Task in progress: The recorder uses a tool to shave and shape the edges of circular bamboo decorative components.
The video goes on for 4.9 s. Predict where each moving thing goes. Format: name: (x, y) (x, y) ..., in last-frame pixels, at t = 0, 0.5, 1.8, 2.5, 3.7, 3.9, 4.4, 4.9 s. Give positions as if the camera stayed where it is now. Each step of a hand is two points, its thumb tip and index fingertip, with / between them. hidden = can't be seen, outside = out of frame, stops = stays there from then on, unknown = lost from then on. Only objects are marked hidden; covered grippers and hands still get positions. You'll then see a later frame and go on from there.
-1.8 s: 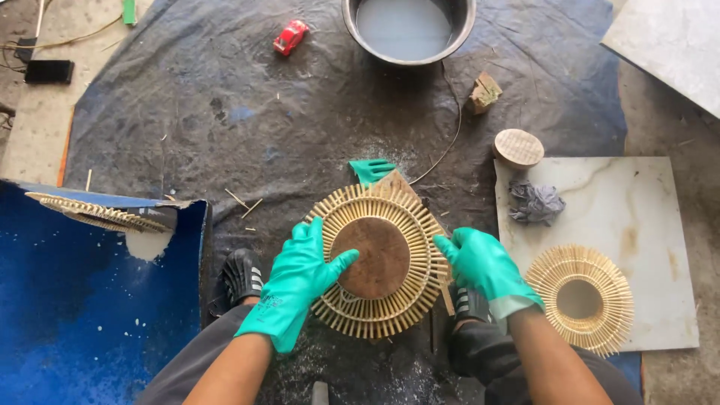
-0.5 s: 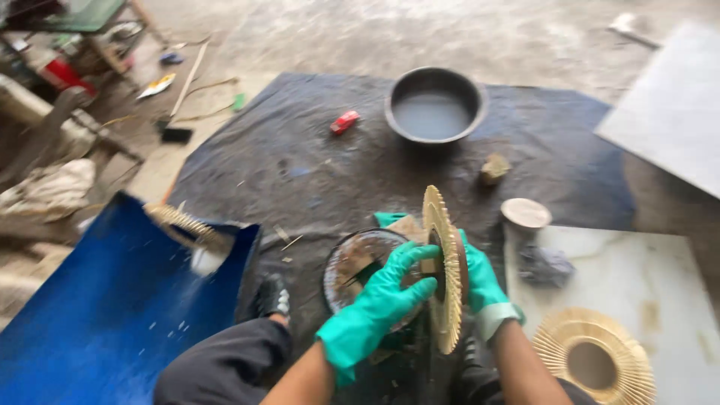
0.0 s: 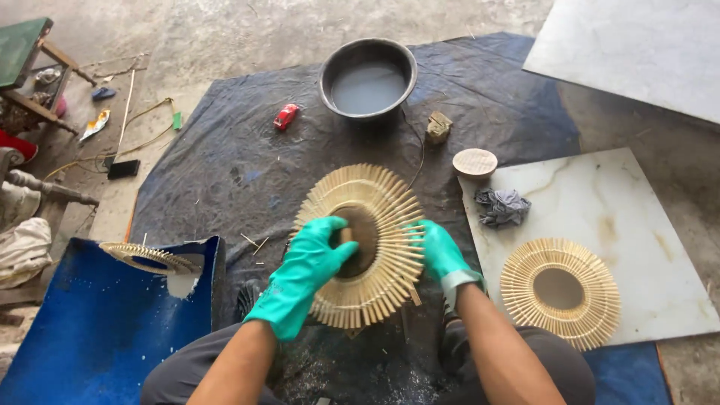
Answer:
round bamboo spoked ring: (356, 245) (324, 276) (322, 272) (320, 274) (317, 276) (318, 272) stops
long dark metal blade tool: hidden (396, 300) (422, 375) (412, 353) (408, 345) (412, 341) (408, 343) (405, 339)
brown wooden disc with square peg: (350, 241) (324, 272) (323, 266) (321, 268) (317, 269) (318, 266) stops
left hand: (356, 247)/(346, 225) (341, 288)/(326, 245) (340, 278)/(327, 247) (343, 297)/(341, 246) (337, 301)/(347, 255) (343, 295)/(336, 243) (338, 300)/(338, 244) (344, 293)/(345, 244)
right hand: (418, 225)/(404, 227) (391, 322)/(403, 326) (425, 332)/(432, 304) (408, 319)/(402, 308) (406, 320)/(402, 308) (414, 315)/(412, 302) (405, 317)/(402, 304) (406, 317)/(405, 303)

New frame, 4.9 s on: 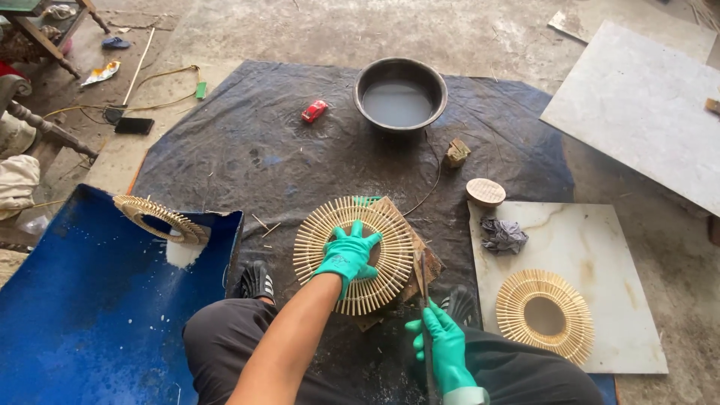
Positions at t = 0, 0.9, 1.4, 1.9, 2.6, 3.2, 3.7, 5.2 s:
long dark metal blade tool: (428, 332) (426, 324) (426, 323) (428, 314) (426, 309) (429, 317) (429, 313) (435, 323)

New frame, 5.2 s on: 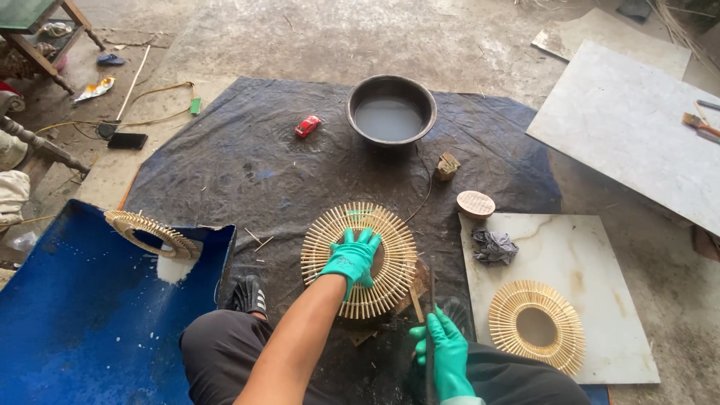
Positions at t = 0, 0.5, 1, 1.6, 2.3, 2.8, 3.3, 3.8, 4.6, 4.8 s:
long dark metal blade tool: (431, 332) (433, 336) (422, 346) (426, 333) (437, 330) stops

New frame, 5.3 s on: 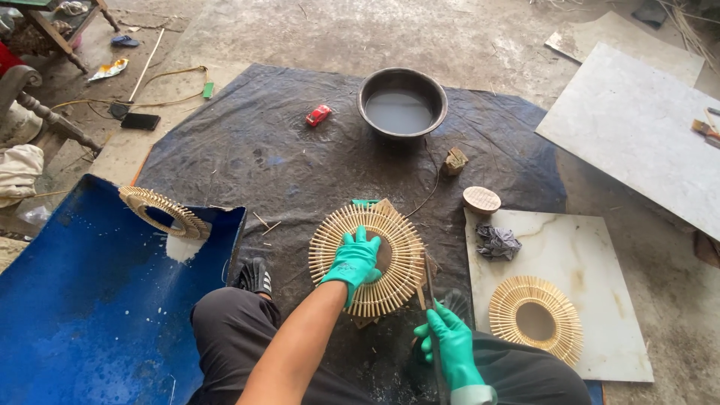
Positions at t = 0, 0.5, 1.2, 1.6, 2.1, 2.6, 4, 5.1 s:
round bamboo spoked ring: (367, 260) (363, 261) (361, 261) (361, 262) (362, 262) (360, 258) (359, 253) (428, 214)
long dark metal blade tool: (434, 332) (436, 331) (435, 330) (433, 332) (433, 337) (423, 333) (439, 279) (481, 200)
left hand: (373, 276)/(376, 242) (372, 277)/(378, 245) (373, 281)/(374, 242) (367, 284)/(366, 242) (364, 284)/(367, 244) (379, 276)/(361, 238) (313, 260)/(308, 254) unknown
right hand: (431, 314)/(429, 304) (435, 314)/(433, 305) (433, 317)/(431, 306) (431, 317)/(428, 306) (430, 314)/(429, 301) (423, 323)/(419, 317) (431, 276)/(431, 260) (483, 209)/(481, 198)

